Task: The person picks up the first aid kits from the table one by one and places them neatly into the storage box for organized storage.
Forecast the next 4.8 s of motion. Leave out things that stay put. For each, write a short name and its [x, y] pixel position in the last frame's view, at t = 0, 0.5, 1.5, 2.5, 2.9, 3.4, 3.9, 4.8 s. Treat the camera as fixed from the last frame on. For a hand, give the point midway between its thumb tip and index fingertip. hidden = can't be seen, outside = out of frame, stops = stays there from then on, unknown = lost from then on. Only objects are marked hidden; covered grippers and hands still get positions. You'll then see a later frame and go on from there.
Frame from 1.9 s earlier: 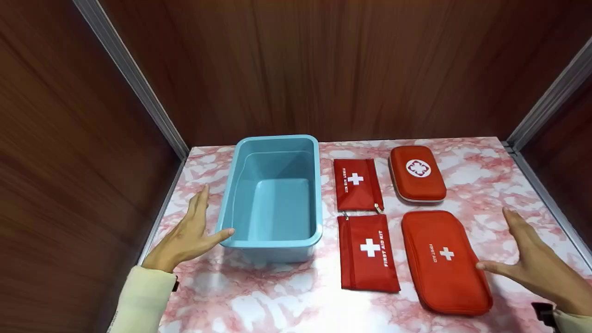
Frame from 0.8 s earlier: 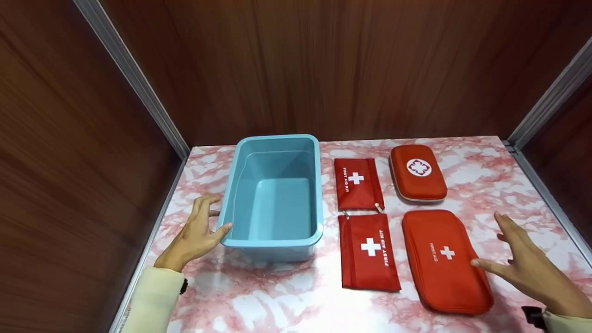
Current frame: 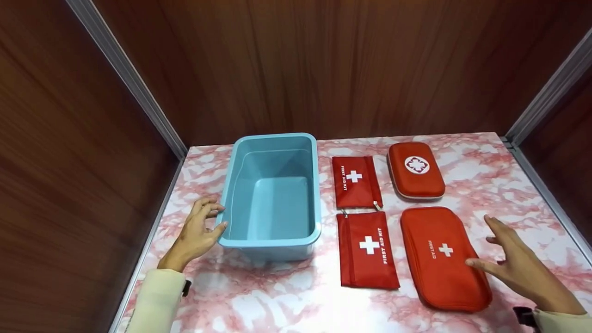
right hand: [479, 234] [477, 238] [476, 248] [473, 257] [471, 253] [472, 251] [474, 249] [467, 246]

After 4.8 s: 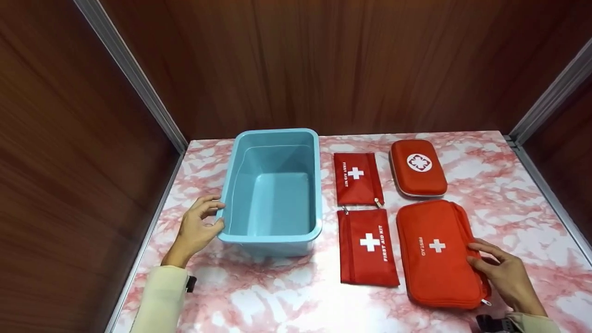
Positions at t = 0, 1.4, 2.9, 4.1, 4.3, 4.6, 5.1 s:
large orange-red first aid bag: [440, 253] [440, 223] [415, 195] [382, 182] [376, 180] [368, 178] [355, 177]
right hand: [468, 245] [478, 220] [455, 191] [419, 175] [412, 173] [404, 171] [390, 168]

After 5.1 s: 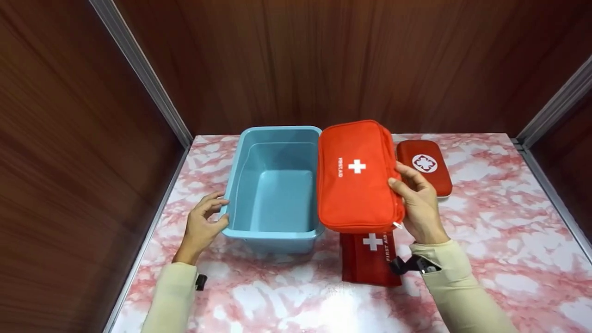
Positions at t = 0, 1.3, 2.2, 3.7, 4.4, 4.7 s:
large orange-red first aid bag: [360, 176] [328, 175] [303, 174] [279, 182] [271, 198] [271, 198]
right hand: [395, 168] [361, 165] [337, 160] [308, 166] [304, 166] [310, 160]

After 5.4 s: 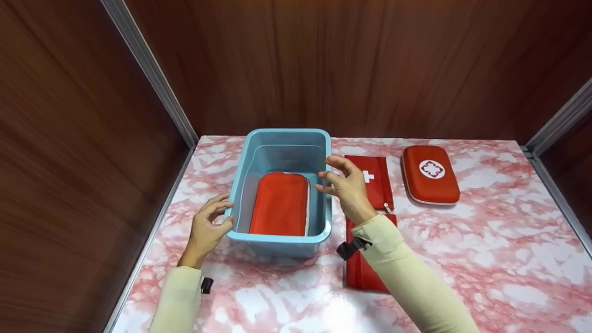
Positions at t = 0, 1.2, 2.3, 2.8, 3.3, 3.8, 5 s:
right hand: [329, 163] [366, 174] [382, 188] [389, 195] [393, 206] [400, 213] [412, 232]

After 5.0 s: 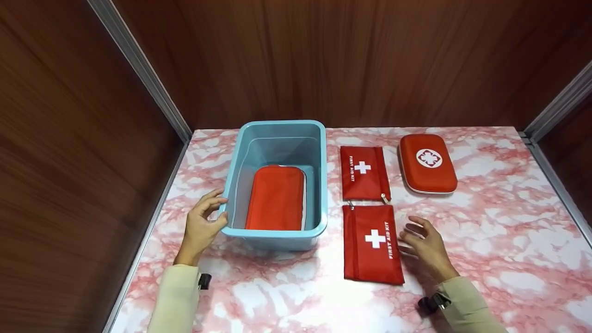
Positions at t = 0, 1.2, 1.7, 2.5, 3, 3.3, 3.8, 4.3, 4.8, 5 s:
flat red first aid pouch: [372, 243] [364, 243] [362, 246] [360, 247] [364, 240] [366, 234] [369, 221] [370, 208] [372, 199] [374, 194]
right hand: [410, 222] [385, 234] [380, 237] [378, 234] [384, 226] [387, 219] [392, 208] [395, 196] [397, 186] [398, 182]

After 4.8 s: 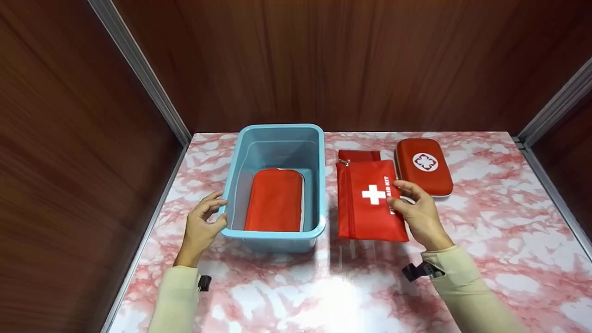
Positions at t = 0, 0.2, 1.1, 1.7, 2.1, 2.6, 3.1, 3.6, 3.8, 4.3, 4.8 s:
flat red first aid pouch: [370, 201] [371, 196] [360, 180] [342, 179] [331, 177] [318, 176] [309, 176] [296, 180] [294, 180] [288, 182] [287, 205]
right hand: [394, 189] [395, 185] [384, 167] [365, 165] [355, 164] [341, 163] [331, 163] [318, 167] [315, 166] [308, 169] [305, 170]

